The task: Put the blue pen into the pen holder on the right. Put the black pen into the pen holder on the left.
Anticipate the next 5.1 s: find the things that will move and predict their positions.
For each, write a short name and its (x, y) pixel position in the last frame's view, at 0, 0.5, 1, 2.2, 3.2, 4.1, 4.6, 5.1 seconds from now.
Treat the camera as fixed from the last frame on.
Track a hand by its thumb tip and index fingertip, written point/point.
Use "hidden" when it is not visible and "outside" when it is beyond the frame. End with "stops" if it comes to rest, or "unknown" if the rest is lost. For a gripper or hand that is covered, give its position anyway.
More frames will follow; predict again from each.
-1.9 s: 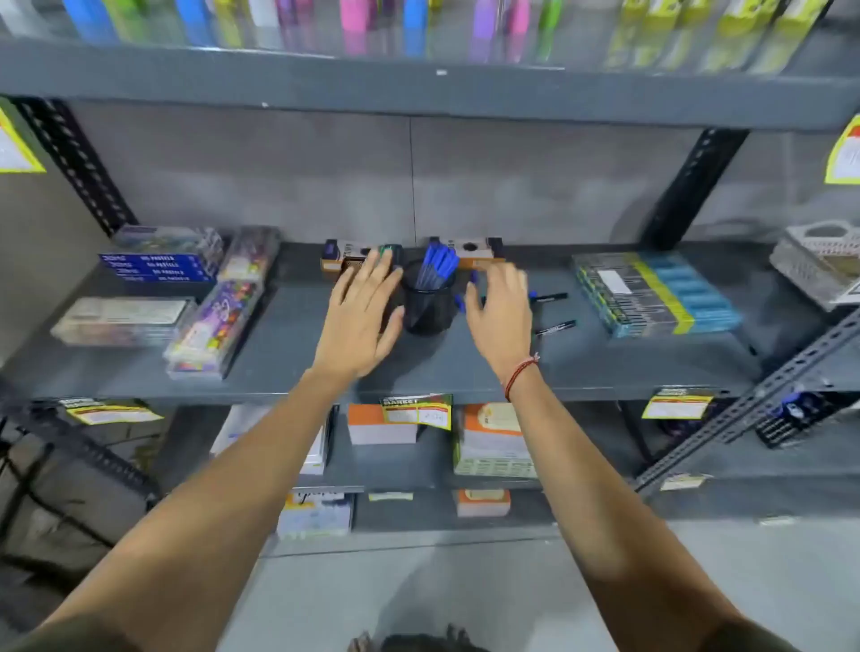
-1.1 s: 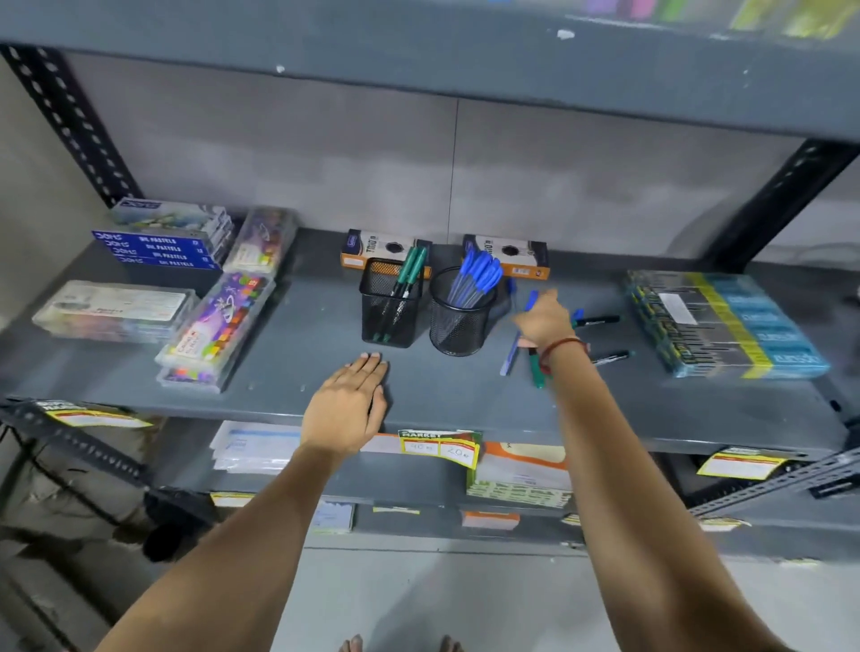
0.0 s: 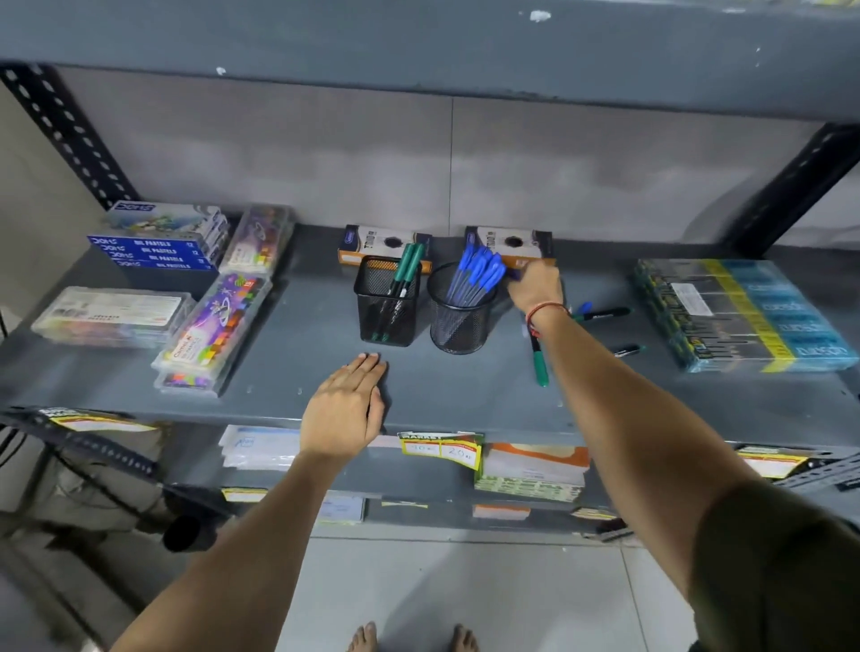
blue ballpoint pen: hidden (513, 294) (493, 233) hidden hidden hidden hidden hidden
blue ballpoint pen: (583, 312) (583, 312) (583, 312) (561, 331) (601, 279) (509, 177) (403, 289) (400, 290)
right hand: (511, 278)/(520, 278) (521, 262)/(527, 261) (511, 213)/(530, 171) (584, 302)/(598, 292) (616, 310)/(621, 310) (549, 194)/(548, 191) (425, 253)/(421, 232) (536, 364)/(546, 364)

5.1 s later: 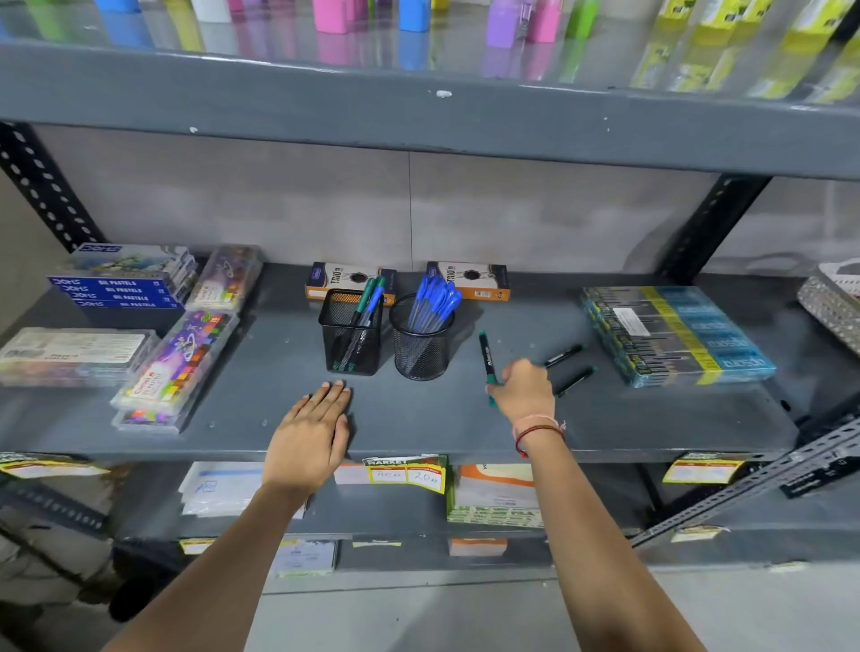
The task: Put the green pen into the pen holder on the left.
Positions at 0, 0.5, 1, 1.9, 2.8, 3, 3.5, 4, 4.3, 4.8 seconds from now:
blue ballpoint pen: (363, 323) (363, 323) (384, 307) (431, 274) hidden hidden hidden hidden hidden hidden
green-capped black pen: (489, 367) (510, 296) (356, 316) hidden hidden hidden hidden hidden hidden hidden
green-capped black pen: (560, 358) (560, 358) (560, 358) (560, 358) (542, 367) (518, 359) (399, 257) hidden hidden hidden
green-capped black pen: (572, 382) (572, 382) (572, 382) (572, 382) (572, 382) (572, 382) (572, 382) (572, 382) (562, 404) (457, 383)
right hand: (493, 387)/(502, 387) (516, 283)/(522, 287) (358, 278)/(367, 292) (454, 225)/(452, 229) (547, 373)/(525, 361) (522, 358)/(509, 342) (424, 235)/(435, 216) (477, 322)/(466, 317) (550, 397)/(525, 385) (467, 320)/(466, 289)

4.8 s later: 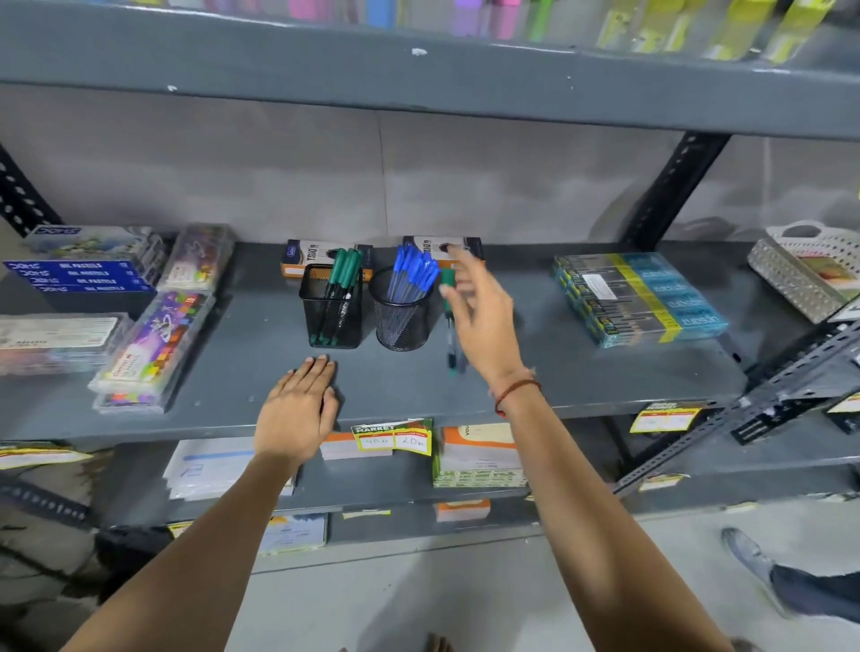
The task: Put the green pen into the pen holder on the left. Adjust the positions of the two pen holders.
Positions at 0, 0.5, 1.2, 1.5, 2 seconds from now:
square black mesh pen holder: (332, 309) (332, 309) (335, 298) (330, 324) (331, 351)
round black mesh pen holder: (402, 312) (402, 312) (397, 310) (414, 328) (415, 359)
green-capped black pen: (450, 317) (316, 264) hidden hidden hidden
left hand: (332, 388)/(328, 370) (333, 387)/(331, 367) (364, 306)/(299, 280) (362, 332)/(300, 306) (368, 360)/(301, 335)
right hand: (448, 287)/(446, 258) (342, 263)/(347, 264) (374, 313)/(418, 279) (392, 330)/(435, 301) (390, 361)/(440, 323)

